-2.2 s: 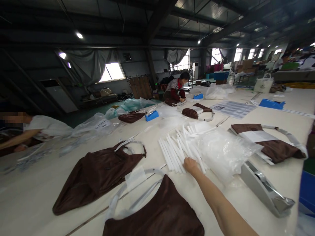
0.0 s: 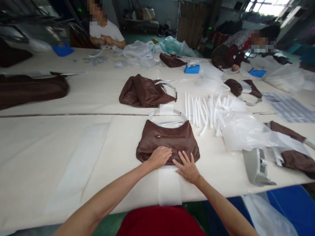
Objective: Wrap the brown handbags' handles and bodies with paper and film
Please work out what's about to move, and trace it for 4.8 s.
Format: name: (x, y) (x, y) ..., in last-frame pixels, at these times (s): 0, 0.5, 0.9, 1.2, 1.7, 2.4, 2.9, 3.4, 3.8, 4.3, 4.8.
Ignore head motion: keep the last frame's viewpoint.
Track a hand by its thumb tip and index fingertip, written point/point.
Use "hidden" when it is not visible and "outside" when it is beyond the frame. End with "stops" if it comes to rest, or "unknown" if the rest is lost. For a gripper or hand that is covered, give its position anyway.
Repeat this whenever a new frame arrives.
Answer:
brown handbag with wrapped handle: (168, 142) (167, 146) (168, 150) (168, 149) (167, 146) (169, 144) (169, 144) (169, 144) (169, 142) (168, 144) (166, 142)
long white paper strip: (169, 185) (169, 185) (165, 111) (168, 115) (172, 145) (174, 145) (171, 144) (169, 145) (168, 144) (167, 151) (167, 147)
left hand: (170, 158)/(173, 155) (168, 164)/(175, 154) (168, 167)/(175, 155) (168, 166)/(175, 155) (172, 164)/(174, 156) (164, 154)/(168, 151) (167, 157)/(173, 149) (167, 157)/(172, 148) (166, 158)/(169, 155) (162, 154)/(168, 153) (164, 151)/(167, 147)
right hand: (177, 171)/(172, 161) (179, 147)/(176, 144) (166, 112)/(168, 112) (168, 110)/(169, 112) (179, 150)/(168, 146) (180, 156)/(169, 153) (188, 186)/(178, 175) (182, 183)/(174, 178) (177, 167)/(172, 168) (171, 149)/(173, 155) (172, 147)/(173, 153)

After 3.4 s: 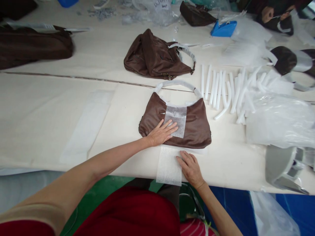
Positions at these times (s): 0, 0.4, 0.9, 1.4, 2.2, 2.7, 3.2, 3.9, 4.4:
long white paper strip: (175, 125) (174, 124) (171, 132) (172, 128) (166, 116) (164, 114) (162, 111) (167, 125) (175, 128)
piece of clear tape: hidden hidden hidden hidden hidden hidden (311, 191) (228, 149) (173, 116)
left hand: (170, 136)/(177, 128) (169, 137)/(173, 135) (165, 132)/(172, 132) (167, 130)/(172, 126) (179, 129)/(183, 117) unknown
right hand: (183, 165)/(175, 158) (180, 149)/(174, 149) (176, 129)/(177, 135) (178, 127)/(177, 133) (264, 157)/(254, 155) (291, 168)/(292, 175) (314, 191)/(304, 193) (229, 150)/(227, 156) (178, 119)/(177, 122)

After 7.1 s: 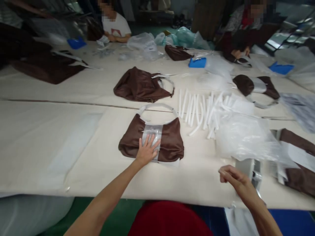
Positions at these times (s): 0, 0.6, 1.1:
piece of clear tape: (220, 172) (148, 135) (149, 128)
right hand: (222, 173)/(223, 180) (151, 136)/(152, 139) (146, 130)/(151, 127)

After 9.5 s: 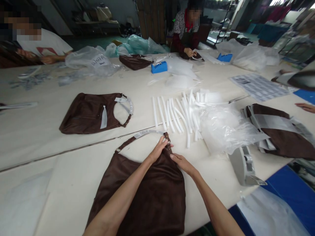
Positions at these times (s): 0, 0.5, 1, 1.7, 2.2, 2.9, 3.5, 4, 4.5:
brown handbag with buckle strap: (143, 193) (139, 199) (141, 195) (145, 192) (150, 178) (144, 176) (136, 201) (137, 200) (141, 205)
small white wrapping sheet: hidden hidden hidden hidden hidden (242, 147) (207, 224) (208, 184) hidden
left hand: (168, 140)/(168, 136) (174, 146)/(174, 148) (163, 156)/(165, 157) (159, 157)/(155, 159) (150, 156)/(149, 148) (155, 178)/(157, 167) (176, 151)/(171, 151) (173, 152)/(171, 151) (169, 160)/(166, 155)
right hand: (171, 155)/(167, 157) (168, 165)/(167, 160) (169, 165)/(166, 160) (174, 163)/(173, 164) (174, 166)/(173, 166) (244, 155)/(243, 155) (211, 225)/(204, 220) (211, 182)/(208, 179) unknown

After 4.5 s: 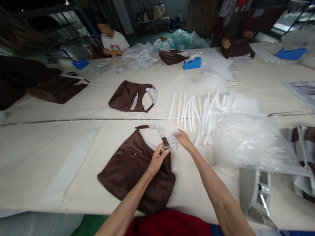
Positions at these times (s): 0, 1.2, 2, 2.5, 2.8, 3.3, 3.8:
brown handbag with buckle strap: (136, 172) (135, 171) (139, 166) (139, 166) (139, 165) (138, 164) (140, 162)
small white wrapping sheet: hidden (170, 152) (171, 152) (168, 152) (165, 151) (162, 154) (166, 155)
left hand: (168, 150)/(168, 146) (170, 153)/(167, 160) (171, 150)/(168, 150) (170, 153)/(167, 152) (167, 152)/(165, 155) (163, 153)/(164, 152) (167, 153)/(170, 154)

